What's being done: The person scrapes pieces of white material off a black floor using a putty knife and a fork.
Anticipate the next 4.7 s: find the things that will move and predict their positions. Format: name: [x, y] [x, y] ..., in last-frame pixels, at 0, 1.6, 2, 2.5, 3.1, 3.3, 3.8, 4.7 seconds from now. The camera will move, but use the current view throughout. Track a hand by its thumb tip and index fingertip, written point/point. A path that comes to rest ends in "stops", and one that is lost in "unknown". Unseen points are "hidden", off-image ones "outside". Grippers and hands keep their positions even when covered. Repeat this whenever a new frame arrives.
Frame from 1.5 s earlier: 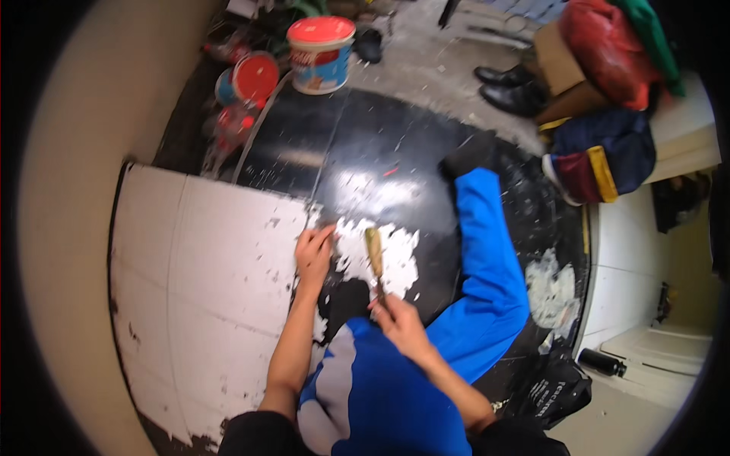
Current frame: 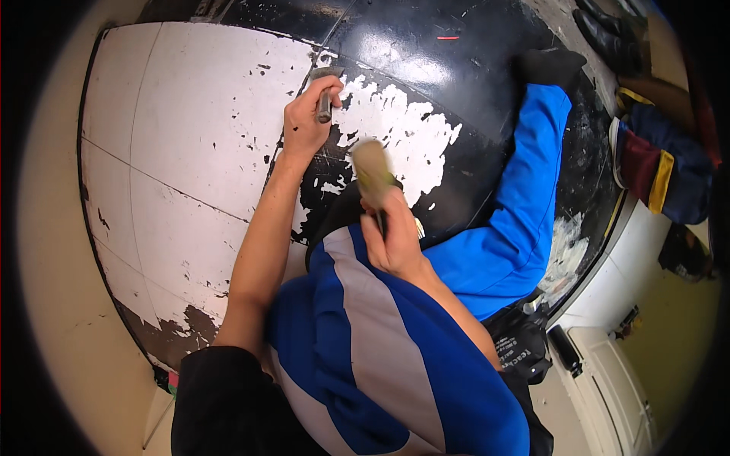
putty knife with yellow-green wooden handle: [374, 188] [340, 155] [375, 180] [382, 146] [377, 132] [372, 131] [391, 159] [340, 158]
small all-metal scraper: [325, 97] [323, 75] [324, 80] [343, 82] [330, 72] [325, 83] [348, 112] [321, 74]
left hand: [331, 90]/[339, 81] [332, 93]/[337, 85] [334, 77]/[340, 69] [356, 67]/[350, 74] [348, 55]/[330, 76] [338, 60]/[330, 78] [358, 81]/[341, 98] [346, 74]/[334, 91]
right hand: [359, 217]/[365, 183] [342, 204]/[347, 188] [366, 219]/[365, 205] [372, 196]/[370, 178] [373, 184]/[366, 168] [374, 182]/[363, 168] [369, 196]/[372, 173] [343, 194]/[352, 178]

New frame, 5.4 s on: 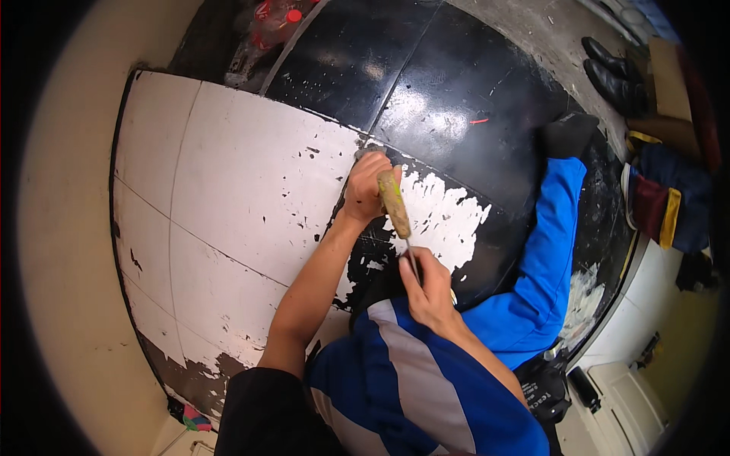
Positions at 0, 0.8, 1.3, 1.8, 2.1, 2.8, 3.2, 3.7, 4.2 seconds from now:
putty knife with yellow-green wooden handle: [403, 230] [396, 319] [395, 301] [385, 303] [354, 279] [361, 264] [454, 220] [482, 233] [478, 229]
small all-metal scraper: [371, 157] [381, 188] [376, 181] [365, 180] [365, 186] [369, 185] [336, 177] [377, 215] hidden
left hand: [396, 162]/[385, 179] [389, 168]/[387, 181] [386, 159]/[381, 176] [378, 160]/[375, 174] [378, 163]/[376, 176] [379, 162]/[372, 178] [351, 147]/[355, 175] [369, 199]/[386, 179] [445, 235]/[451, 193]
right hand: [400, 270]/[403, 260] [401, 309]/[407, 289] [410, 286]/[406, 270] [394, 289]/[399, 273] [389, 296]/[391, 274] [393, 291]/[393, 276] [439, 258]/[447, 249] [446, 267]/[473, 236] [471, 271]/[484, 269]

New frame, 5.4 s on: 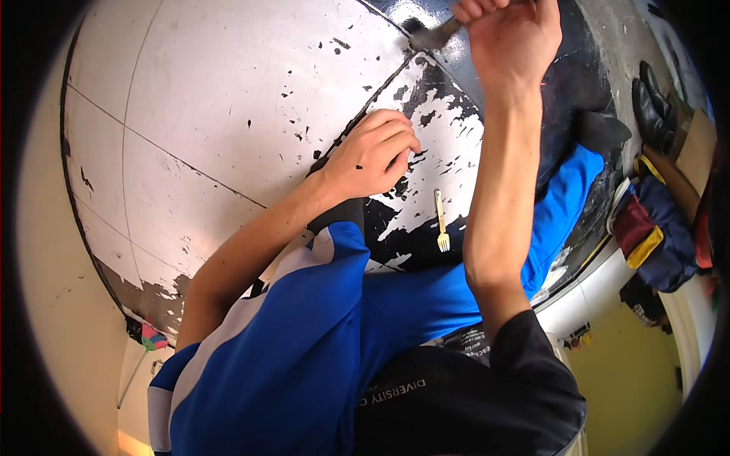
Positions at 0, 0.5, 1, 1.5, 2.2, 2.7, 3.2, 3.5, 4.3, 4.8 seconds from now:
putty knife with yellow-green wooden handle: hidden [498, 181] [498, 181] [498, 181] [498, 181] [498, 181] [498, 181] [498, 181] [498, 181] [484, 177]
small all-metal scraper: [447, 28] [463, 22] [480, 15] [456, 41] [488, 10] [447, 26] [442, 80] [426, 116] [417, 136] [415, 111]
left hand: [403, 151]/[414, 149] [406, 150]/[417, 149] [401, 147]/[410, 146] [401, 147]/[412, 147] [401, 148]/[412, 147] [400, 147]/[411, 145] [391, 134]/[401, 121] [393, 131]/[401, 106] [418, 110]/[440, 102] [436, 110]/[419, 115]

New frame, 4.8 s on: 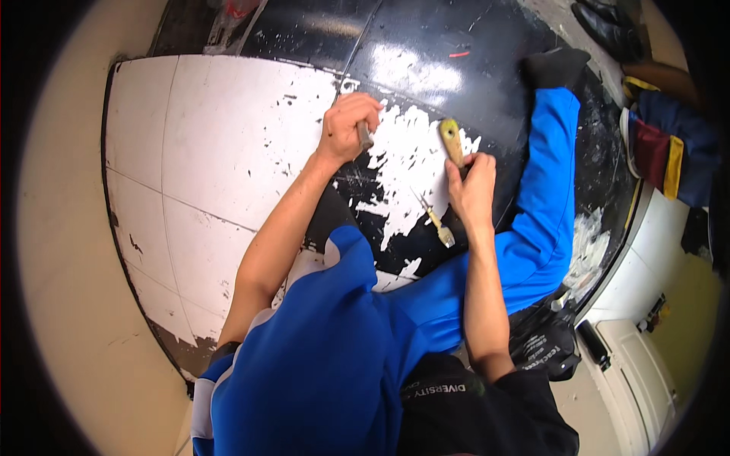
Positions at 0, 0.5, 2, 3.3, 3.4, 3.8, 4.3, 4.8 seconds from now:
putty knife with yellow-green wooden handle: [459, 162] [419, 190] [405, 202] [431, 252] [383, 178] [411, 215] [426, 249] [451, 204]
right hand: [451, 164]/[468, 161] [408, 203]/[421, 179] [385, 211]/[382, 214] [384, 212]/[386, 224] [375, 192]/[374, 196] [373, 217]/[378, 226] [374, 205]/[373, 221] [410, 191]/[413, 219]

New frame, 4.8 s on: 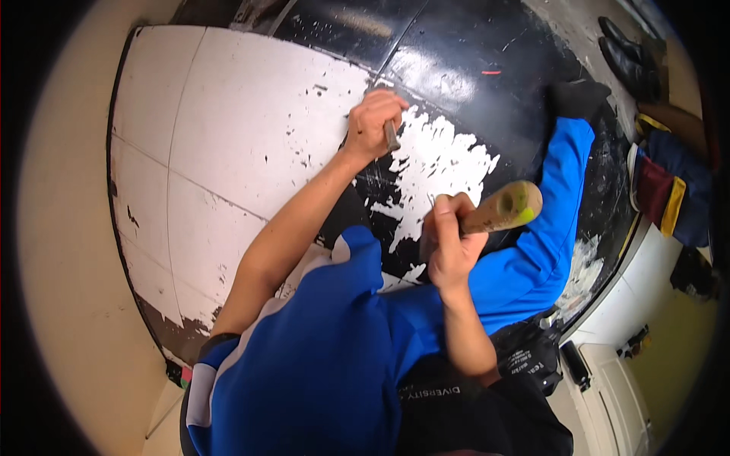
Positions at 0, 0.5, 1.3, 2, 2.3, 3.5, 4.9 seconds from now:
putty knife with yellow-green wooden handle: [477, 219] [503, 167] stops
small all-metal scraper: [389, 128] [407, 189] [401, 125] [397, 128] [404, 133] [387, 215] [385, 218]
paint-stained fork: [432, 203] [435, 204] [442, 216] [524, 240] [467, 220] [410, 64] [421, 99]
left hand: [399, 118]/[392, 128] [410, 183]/[409, 183] [400, 122]/[408, 133] [405, 122]/[397, 128] [411, 127]/[397, 126] [391, 201]/[397, 200] [391, 202]/[394, 201]
right hand: [438, 201]/[436, 228] [433, 203]/[460, 171] [432, 229]/[439, 231] [452, 210]/[447, 199] [428, 204]/[422, 198] [399, 76]/[402, 68] [390, 87]/[392, 82]

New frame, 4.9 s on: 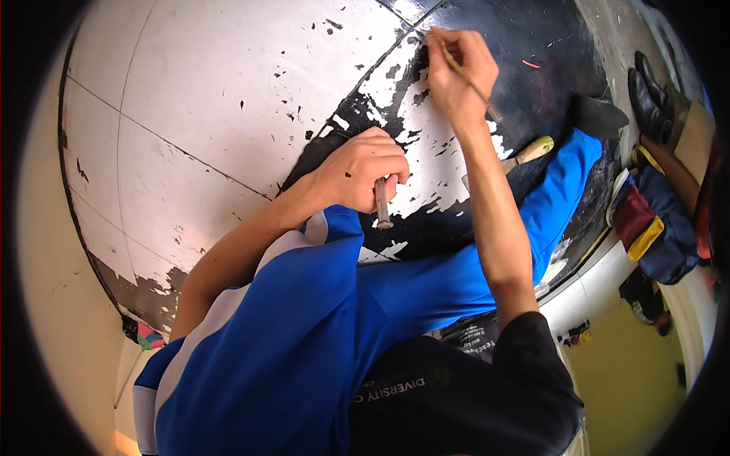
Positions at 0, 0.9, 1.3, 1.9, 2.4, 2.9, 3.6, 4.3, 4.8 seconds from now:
small all-metal scraper: [381, 196] [391, 182] [403, 180] [432, 159] [461, 65] [461, 66] [425, 72] [408, 84] [397, 73]
paint-stained fork: [462, 73] [399, 116] [411, 108] [321, 77] [352, 92] [358, 92] [354, 78] [375, 74] [402, 101]
left hand: [389, 177]/[395, 179] [396, 155]/[419, 124] [401, 158]/[434, 110] [355, 101]/[329, 50] [380, 115]/[365, 66] [383, 119]/[371, 69] [377, 112]/[388, 81] [377, 88]/[377, 65] [389, 108]/[392, 97]
right hand: [419, 44]/[424, 40] [402, 197]/[423, 140] [392, 180]/[405, 170] [424, 181]/[418, 164] [456, 97]/[451, 90] [443, 92]/[432, 92] [427, 102]/[424, 89] [410, 114]/[417, 100] [400, 128]/[401, 109]

